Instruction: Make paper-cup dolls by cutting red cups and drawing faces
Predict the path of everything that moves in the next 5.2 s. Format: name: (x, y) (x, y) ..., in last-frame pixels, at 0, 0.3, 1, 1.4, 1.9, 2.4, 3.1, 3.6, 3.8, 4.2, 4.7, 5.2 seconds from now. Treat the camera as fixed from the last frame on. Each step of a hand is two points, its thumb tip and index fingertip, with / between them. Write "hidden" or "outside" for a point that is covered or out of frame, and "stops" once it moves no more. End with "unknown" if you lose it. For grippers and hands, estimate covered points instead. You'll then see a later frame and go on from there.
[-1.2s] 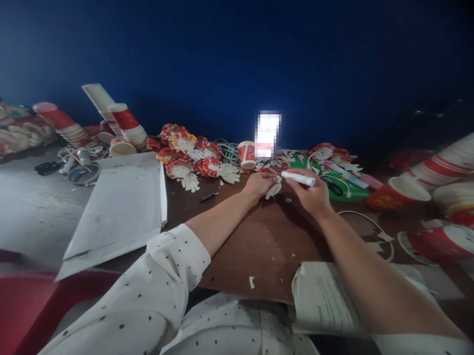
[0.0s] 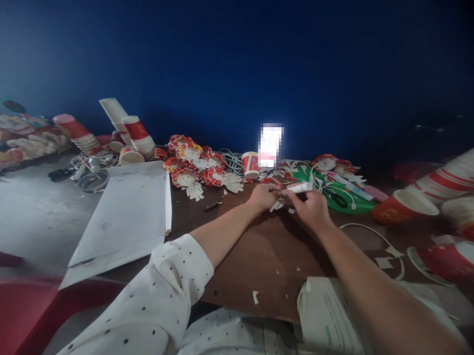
white marker pen: (299, 187) (298, 189) (301, 187) (310, 184) (306, 186) (306, 187) (305, 188) (308, 188) (303, 190) (308, 186) (308, 187) hidden
red and white paper doll: (276, 197) (275, 198) (277, 196) (279, 196) (278, 198) (278, 198) (277, 197) (277, 198) (277, 198) (276, 198) (268, 187) (270, 185)
left hand: (281, 193)/(282, 193) (281, 193)/(282, 193) (281, 193)/(283, 193) (284, 193)/(285, 194) (284, 194)/(285, 195) (284, 194)/(285, 196) (284, 194)/(285, 197) (285, 194)/(285, 197) (283, 196)/(284, 198) (280, 192)/(282, 194) (262, 181)/(262, 181) (263, 182)/(262, 182)
right hand: (287, 191)/(288, 188) (286, 191)/(288, 187) (289, 190)/(289, 189) (298, 185)/(296, 185) (294, 186)/(293, 186) (294, 186)/(292, 188) (293, 188)/(291, 189) (296, 188)/(294, 188) (291, 192)/(290, 191) (297, 186)/(297, 190) (300, 189)/(310, 202) (272, 187)/(284, 181)

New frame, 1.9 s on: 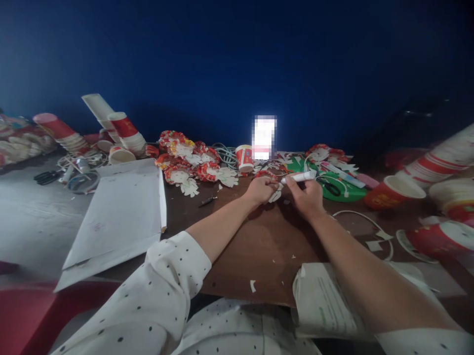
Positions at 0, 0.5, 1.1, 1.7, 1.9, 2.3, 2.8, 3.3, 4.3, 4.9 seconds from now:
red and white paper doll: (273, 190) (272, 189) (272, 188) (272, 190) (272, 190) (271, 190) (263, 180) (264, 178) (264, 172) (271, 167)
left hand: (279, 185)/(280, 187) (279, 186)/(280, 188) (279, 185)/(280, 188) (279, 185)/(280, 189) (278, 187)/(279, 190) (275, 184)/(277, 186) (257, 174)/(257, 174) (258, 175)/(257, 175) (262, 171)/(261, 168) (261, 171)/(260, 170)
right hand: (288, 177)/(288, 178) (287, 177)/(286, 179) (287, 179)/(286, 180) (290, 179)/(288, 179) (285, 183)/(284, 183) (291, 177)/(292, 181) (295, 180)/(305, 192) (267, 180)/(278, 173) (267, 182)/(269, 182) (277, 166)/(282, 166)

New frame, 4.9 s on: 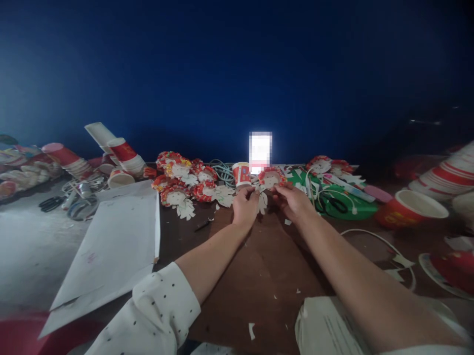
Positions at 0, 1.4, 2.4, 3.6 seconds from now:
right hand: (273, 185)/(279, 184) (266, 191)/(270, 189) (265, 190)/(270, 189) unknown

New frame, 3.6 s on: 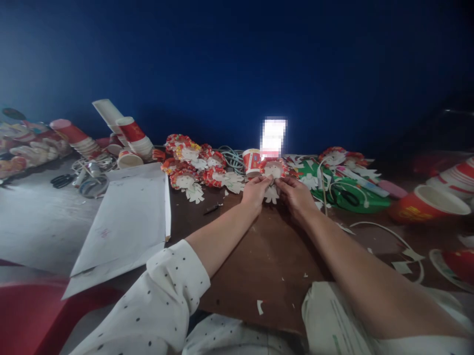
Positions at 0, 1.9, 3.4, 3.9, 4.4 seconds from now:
red and white paper doll: (273, 177) (270, 177) hidden (194, 154) (194, 154)

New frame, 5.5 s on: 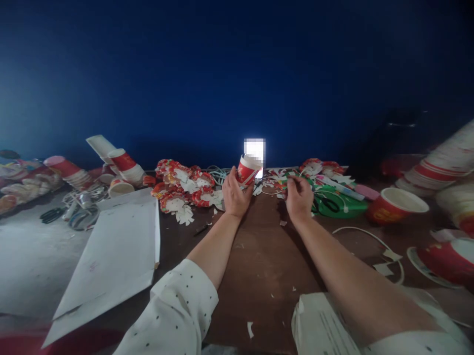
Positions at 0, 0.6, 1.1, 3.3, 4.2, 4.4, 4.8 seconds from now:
red paper cup: (248, 170) (257, 181) (267, 174) (265, 183) (261, 180) (257, 176) (240, 167)
black-handled scissors: (328, 203) (328, 203) (328, 203) hidden (358, 222) (333, 192) (290, 188)
left hand: (253, 182)/(235, 167) (253, 191)/(251, 175) (259, 185)/(255, 179) (254, 186)/(253, 185) (254, 187)/(252, 185) (252, 186)/(251, 184) (241, 183)/(241, 182)
right hand: (290, 179)/(288, 178) (265, 194)/(268, 182) (275, 182)/(272, 188) unknown

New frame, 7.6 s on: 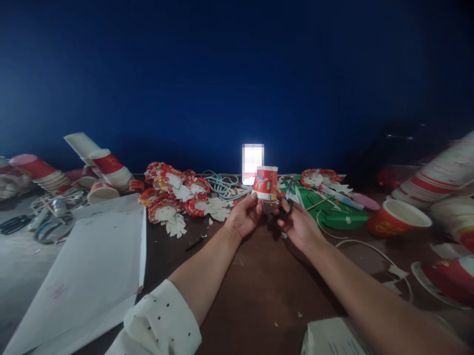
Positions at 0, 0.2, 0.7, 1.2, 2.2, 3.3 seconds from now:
red paper cup: (265, 183) (257, 178) (247, 178) (268, 183) (247, 179) (257, 184)
black-handled scissors: (286, 202) (283, 204) (268, 214) (278, 207) (264, 214) (268, 214)
left hand: (256, 196)/(258, 194) (254, 195)/(254, 193) (251, 191)/(251, 190) (265, 204)/(265, 200) (247, 192)/(248, 191) (257, 196)/(258, 197)
right hand: (283, 200)/(280, 198) (275, 206)/(274, 204) (261, 220)/(263, 217) (269, 209)/(270, 208) (255, 226)/(258, 222) (261, 217)/(261, 216)

